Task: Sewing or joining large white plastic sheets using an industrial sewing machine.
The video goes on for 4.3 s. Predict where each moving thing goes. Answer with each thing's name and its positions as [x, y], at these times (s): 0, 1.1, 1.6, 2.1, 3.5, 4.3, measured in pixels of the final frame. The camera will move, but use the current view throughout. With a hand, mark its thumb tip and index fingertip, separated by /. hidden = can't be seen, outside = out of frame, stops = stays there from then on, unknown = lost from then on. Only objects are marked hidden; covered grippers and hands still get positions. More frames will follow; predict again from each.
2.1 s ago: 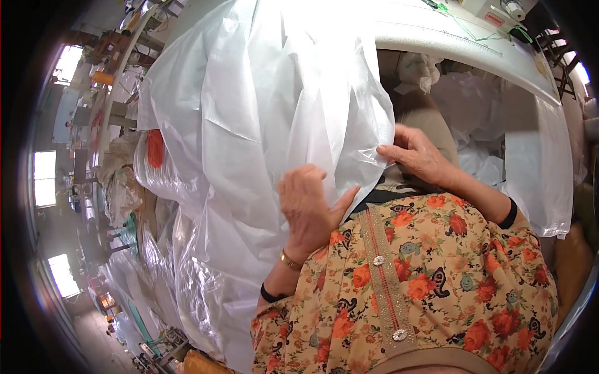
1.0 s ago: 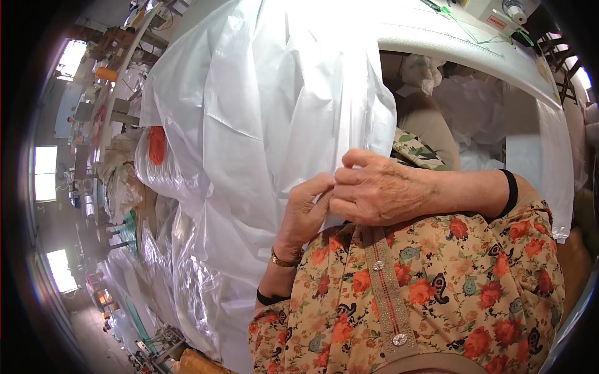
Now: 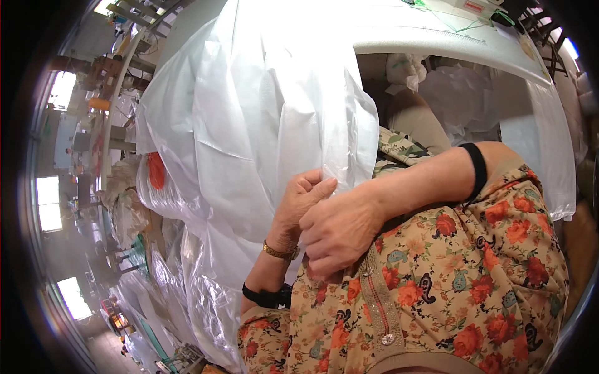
large white plastic sheet: [262, 145] [250, 147] [256, 127] [230, 81] [247, 122] [244, 111]
left hand: [334, 178]/[333, 192] [328, 192]/[331, 189] [321, 181]/[323, 184] [274, 152]/[265, 159] [381, 177]/[373, 180] [374, 175]/[366, 176]
right hand: [329, 277]/[329, 255] [351, 229]/[347, 219] [336, 232]/[336, 224] [244, 108]/[245, 91] [341, 10]/[343, 9] [336, 11]/[338, 11]

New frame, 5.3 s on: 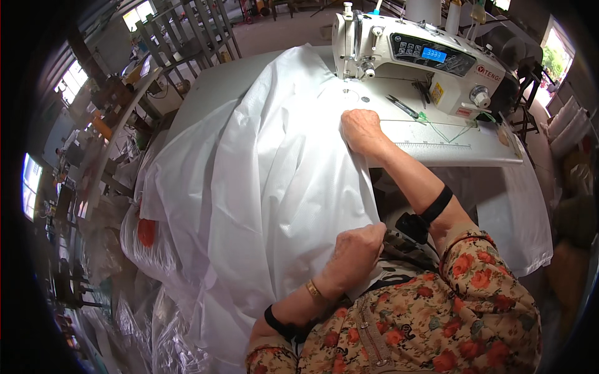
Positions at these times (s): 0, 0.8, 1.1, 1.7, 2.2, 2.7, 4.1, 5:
large white plastic sheet: [267, 192] [261, 195] [266, 187] [261, 177] [257, 183] [208, 156] [234, 189] [260, 190]
left hand: [381, 242]/[376, 240] [380, 215]/[372, 217] [381, 221]/[373, 223] [362, 194]/[353, 192] [316, 276]/[314, 268] [279, 287]/[279, 278] [294, 249]/[274, 237] [196, 251]/[190, 218]
right hand: [352, 128]/[352, 129] [359, 148]/[361, 146] [362, 158]/[362, 152] [343, 135]/[342, 133] [351, 125]/[348, 126] [346, 131]/[342, 130] [384, 179]/[383, 167] [299, 243]/[286, 234]

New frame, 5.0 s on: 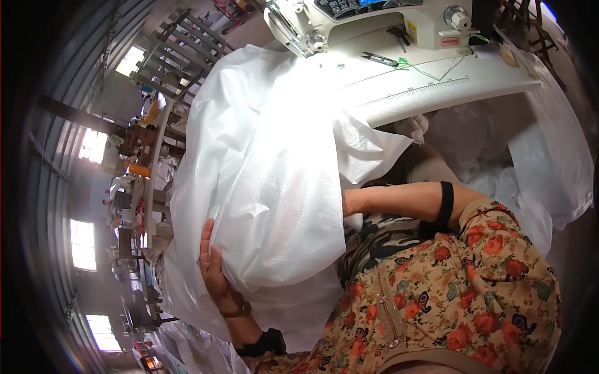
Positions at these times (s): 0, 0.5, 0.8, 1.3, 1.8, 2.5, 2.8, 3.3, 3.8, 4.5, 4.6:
large white plastic sheet: [262, 182] [269, 186] [271, 192] [280, 188] [278, 189] stops
left hand: [218, 244]/[212, 220] [265, 241]/[245, 222] [317, 237]/[315, 225] [362, 223]/[361, 214] [351, 216]/[349, 211] [331, 220]/[331, 210] [334, 212]/[333, 207] [352, 211]/[357, 204] [347, 200]/[355, 203] [327, 208]/[325, 209] [331, 208]/[329, 209]
right hand: [310, 218]/[300, 213] [361, 232]/[357, 240] [374, 174]/[373, 164] [371, 204]/[377, 212] [364, 239]/[368, 222] [367, 191]/[368, 195] [359, 193]/[362, 198] [360, 219]/[367, 214] [371, 209]/[371, 201] [424, 166]/[424, 163] [422, 168]/[424, 166]

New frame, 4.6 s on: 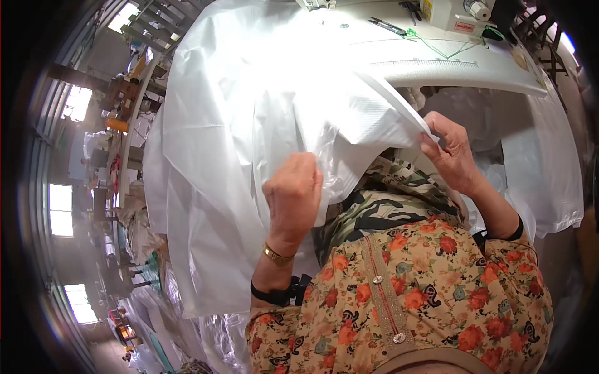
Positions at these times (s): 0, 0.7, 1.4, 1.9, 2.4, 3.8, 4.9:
large white plastic sheet: [255, 145] [242, 155] [235, 160] [230, 135] [244, 153] [243, 152] [245, 129]
left hand: [312, 168]/[310, 169] [337, 165]/[341, 165] [317, 168]/[318, 177] [311, 169]/[308, 172] [361, 174]/[355, 178] [357, 140]/[358, 138] [363, 139]/[362, 141]
right hand: [418, 138]/[419, 136] [353, 180]/[360, 173] [347, 152]/[352, 147] [283, 188]/[274, 184] [333, 51]/[344, 53] [332, 42]/[331, 33] [341, 64]/[341, 60]

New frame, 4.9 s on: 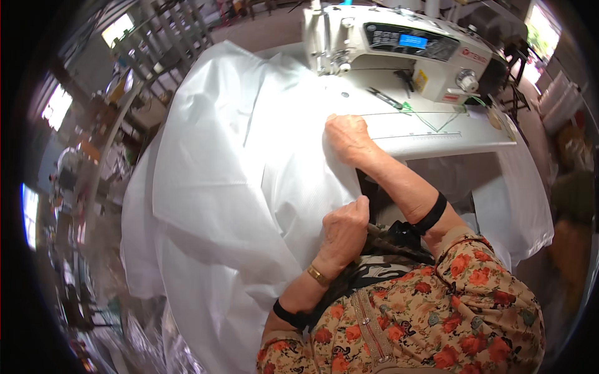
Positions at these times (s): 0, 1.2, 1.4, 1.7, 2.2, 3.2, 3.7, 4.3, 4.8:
large white plastic sheet: [239, 192] [220, 191] [216, 185] [217, 179] [216, 174] [214, 170] [216, 168] [220, 185] [220, 175]
left hand: [361, 211]/[361, 213] [279, 123]/[269, 128] [276, 115]/[267, 123] [295, 108]/[286, 114] [289, 90]/[285, 87] [297, 83]/[283, 71] [284, 75]/[276, 60] [301, 84]/[304, 84] [306, 89]/[305, 83]
right hand: [337, 133]/[337, 128] [326, 119]/[329, 119] [324, 119]/[330, 120] [327, 122]/[332, 124] [327, 127]/[332, 127] [329, 124]/[333, 126] [326, 126]/[330, 126] [327, 119]/[332, 121] [331, 122]/[334, 121]

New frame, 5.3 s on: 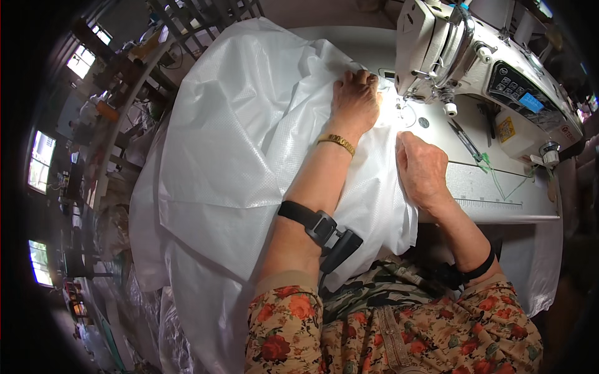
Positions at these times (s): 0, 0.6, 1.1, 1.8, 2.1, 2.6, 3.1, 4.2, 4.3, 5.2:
large white plastic sheet: [255, 178] [253, 181] [265, 214] [275, 244] [271, 240] [274, 241] [279, 249] [277, 253] [276, 253] [273, 250]
left hand: [378, 94]/[375, 80] [372, 91]/[369, 79] [397, 229]/[395, 216] [400, 239]/[387, 233] [373, 243]/[370, 242] [370, 252]/[373, 239] [389, 238]/[381, 220] [400, 225]/[400, 216] [400, 220]/[399, 216] [390, 225]/[385, 222]
right hand: [404, 150]/[408, 150] [401, 149]/[404, 150] [398, 148]/[406, 144] [366, 270]/[359, 265] [394, 240]/[389, 237] [351, 278]/[341, 271] [358, 294]/[361, 281] [401, 227]/[408, 228] [400, 226]/[408, 229] [401, 238]/[402, 239]

